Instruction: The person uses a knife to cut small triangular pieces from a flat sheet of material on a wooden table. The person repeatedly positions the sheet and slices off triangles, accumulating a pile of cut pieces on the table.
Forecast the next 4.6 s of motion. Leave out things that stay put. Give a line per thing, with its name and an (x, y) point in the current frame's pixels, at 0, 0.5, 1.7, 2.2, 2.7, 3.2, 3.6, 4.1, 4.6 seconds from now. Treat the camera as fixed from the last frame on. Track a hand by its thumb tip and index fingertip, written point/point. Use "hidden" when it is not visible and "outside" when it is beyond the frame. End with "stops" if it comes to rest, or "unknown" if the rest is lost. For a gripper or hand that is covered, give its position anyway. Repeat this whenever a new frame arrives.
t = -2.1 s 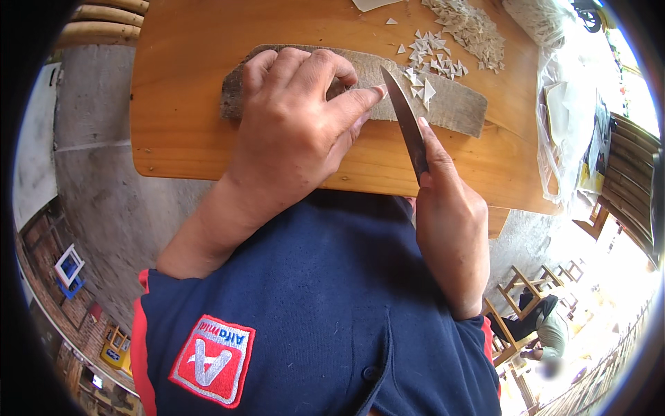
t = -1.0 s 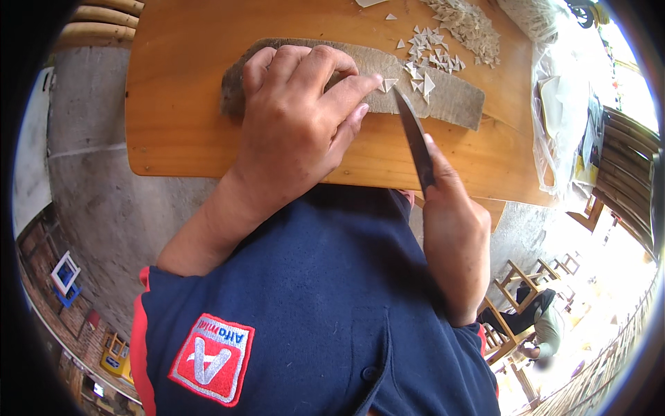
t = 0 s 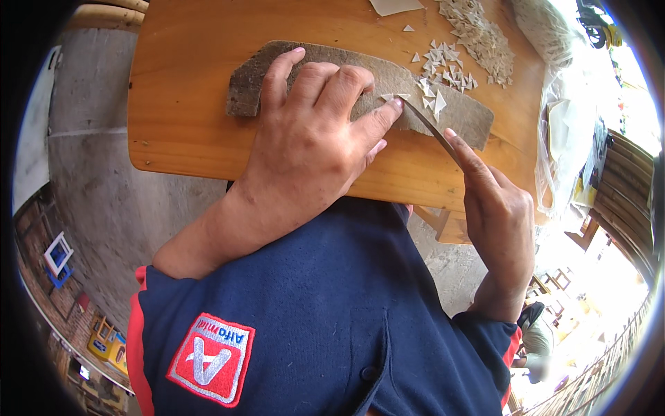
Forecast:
kitchen knife: (443, 142) (438, 138) (425, 146) (420, 142) (423, 154) (408, 143) (399, 142) (425, 126) (445, 139)
small white triangular scrap: (439, 102) (439, 102) (439, 102) (439, 102) (439, 102) (439, 102) (433, 94) (416, 55) (398, 102)
left hand: (369, 140)/(396, 108) (364, 139)/(393, 108) (369, 142)/(386, 104) (367, 142)/(383, 105) (362, 137)/(377, 104) (395, 91)/(413, 70) (425, 95)/(431, 77) (402, 54)/(400, 45) (391, 99)/(386, 91)
right hand: (472, 182)/(449, 137) (473, 186)/(447, 134) (445, 190)/(432, 139) (441, 189)/(427, 131) (438, 192)/(434, 142) (424, 183)/(418, 133) (413, 179)/(410, 132) (436, 167)/(438, 119) (454, 176)/(457, 134)

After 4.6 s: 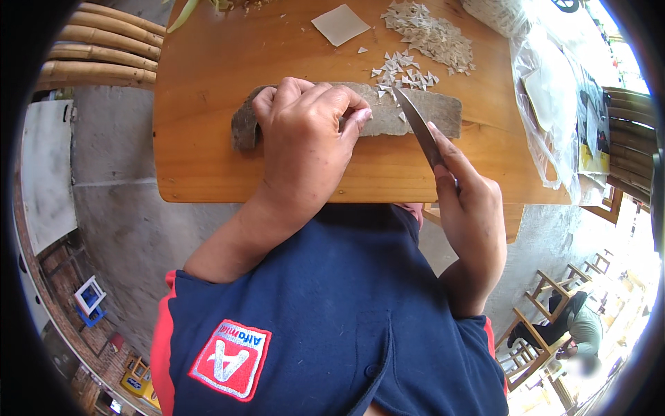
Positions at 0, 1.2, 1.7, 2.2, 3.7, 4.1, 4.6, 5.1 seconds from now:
kitchen knife: (424, 137) (402, 140) (394, 136) (411, 154) (411, 141) (417, 148) (401, 138) (398, 139)
left hand: (364, 113)/(358, 108) (352, 139)/(361, 117) (351, 141)/(358, 117) (349, 142)/(362, 113) (346, 142)/(359, 120) (359, 126)/(367, 97) (360, 133)/(368, 106) (359, 134)/(368, 107)
right hand: (441, 170)/(432, 130) (429, 171)/(406, 130) (426, 181)/(401, 125) (440, 187)/(421, 145) (448, 172)/(415, 134) (444, 187)/(423, 140) (422, 181)/(410, 127) (420, 191)/(408, 130)

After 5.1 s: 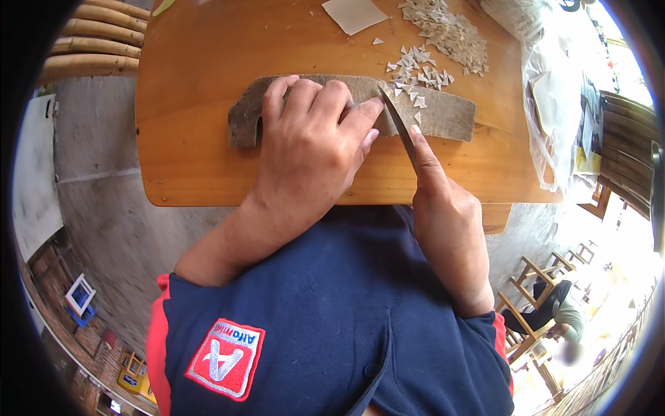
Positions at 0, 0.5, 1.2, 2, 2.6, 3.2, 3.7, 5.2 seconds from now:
kitchen knife: (404, 136) (401, 145) (394, 148) (407, 158) (424, 141) (427, 137) (428, 135) (397, 155)
left hand: (365, 131)/(377, 103) (358, 133)/(367, 103) (335, 115)/(346, 97) (342, 112)/(354, 103) (371, 139)/(379, 103) (372, 139)/(379, 109) (373, 139)/(381, 108) (338, 114)/(352, 102)
right hand: (423, 191)/(416, 129) (416, 199)/(418, 137) (429, 185)/(412, 139) (430, 190)/(425, 145) (457, 174)/(437, 138) (464, 169)/(439, 132) (465, 173)/(439, 131) (435, 188)/(409, 146)

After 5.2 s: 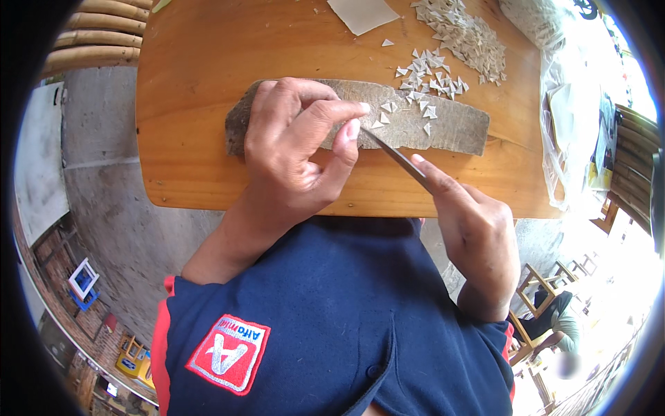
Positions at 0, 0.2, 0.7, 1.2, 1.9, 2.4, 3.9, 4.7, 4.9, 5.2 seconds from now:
kitchen knife: (405, 164) (448, 128) (486, 112) (493, 131) (465, 82) (471, 90) (489, 78) (480, 129) (478, 131) (450, 138)
wooden cutting board: (359, 114) (359, 114) (359, 119) (364, 142) (356, 162) (355, 159) (369, 114) stops
translucent white sheet: (362, 12) (362, 12) (362, 12) (362, 12) (362, 12) (362, 12) outside (393, 118) (394, 118) (400, 121)
bunch of tiny white triangles: (430, 76) (429, 76) (425, 76) (431, 76) (461, 58) (461, 55) hidden hidden hidden hidden
left hand: (345, 122)/(359, 109) (339, 119)/(357, 107) (342, 121)/(357, 108) (356, 139)/(361, 99) (342, 150)/(350, 119) (337, 142)/(349, 117) (337, 12)/outside (370, 117)/(374, 91) (371, 112)/(374, 86) (375, 152)/(385, 123)
right hand: (443, 201)/(418, 157) (467, 161)/(453, 117) (505, 146)/(495, 109) (505, 156)/(502, 137) (491, 111)/(494, 105) (495, 114)/(502, 113) (510, 95)/(512, 104) (478, 151)/(485, 147) (479, 159)/(486, 152) (463, 176)/(467, 159)

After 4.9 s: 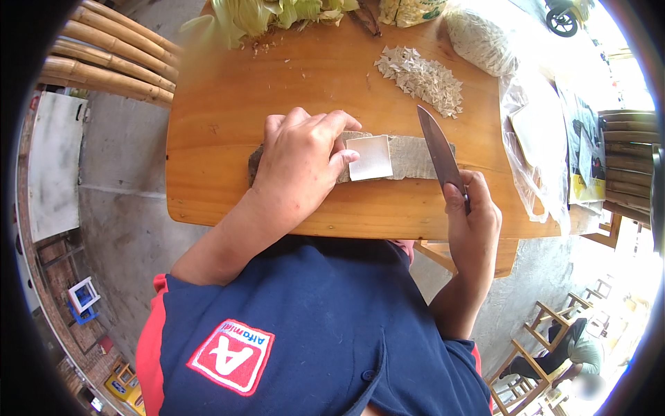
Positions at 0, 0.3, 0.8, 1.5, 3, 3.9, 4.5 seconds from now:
kitchen knife: (444, 161) (418, 170) (405, 170) (398, 166) (437, 201) (442, 180) (402, 189)
left hand: (352, 154)/(353, 133) (356, 184)/(361, 161) (366, 207)/(368, 171) (362, 215)/(379, 177) (361, 190)/(367, 157) (381, 157)/(362, 123) (356, 196)/(364, 173)
right hand: (447, 185)/(454, 179) (433, 201)/(433, 185) (429, 197)/(422, 179) (437, 205)/(416, 170) (455, 222)/(449, 206) (455, 206)/(451, 191) (418, 227)/(410, 172)

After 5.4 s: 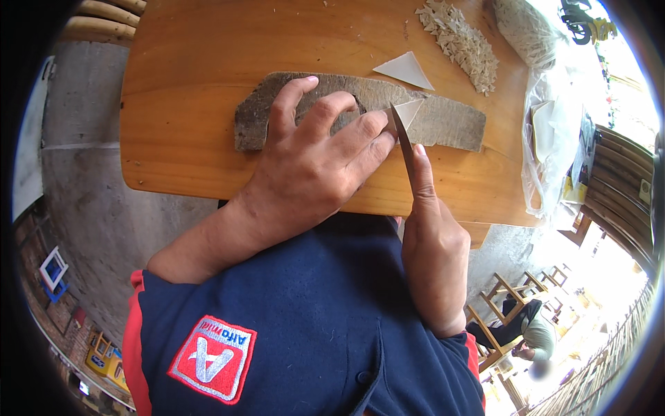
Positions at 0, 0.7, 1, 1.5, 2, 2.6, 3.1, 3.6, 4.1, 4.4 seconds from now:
kitchen knife: (407, 154) (417, 166) (443, 158) (430, 157) (403, 145) (396, 141) (410, 156) (410, 147) (401, 142) (399, 141)
translucent white sheet: (394, 118) (381, 119) (384, 123) (388, 111) (383, 112) (379, 113) (373, 113) (377, 116) (374, 120) (373, 120)
medium white triangle piece: hidden (417, 108) (428, 99) stops
left hand: (359, 160)/(378, 137) (361, 151)/(382, 130) (377, 135)/(390, 110) (384, 119)/(390, 93) (360, 135)/(378, 107) (362, 140)/(371, 111) (362, 129)/(376, 104) (358, 138)/(380, 112) (347, 149)/(372, 122) (346, 150)/(372, 121)
right hand: (419, 216)/(422, 144) (420, 216)/(439, 156) (444, 203)/(462, 150) (434, 204)/(443, 151) (415, 199)/(418, 134) (409, 201)/(411, 128) (418, 209)/(430, 143) (427, 201)/(426, 139) (435, 189)/(412, 134) (429, 197)/(411, 133)

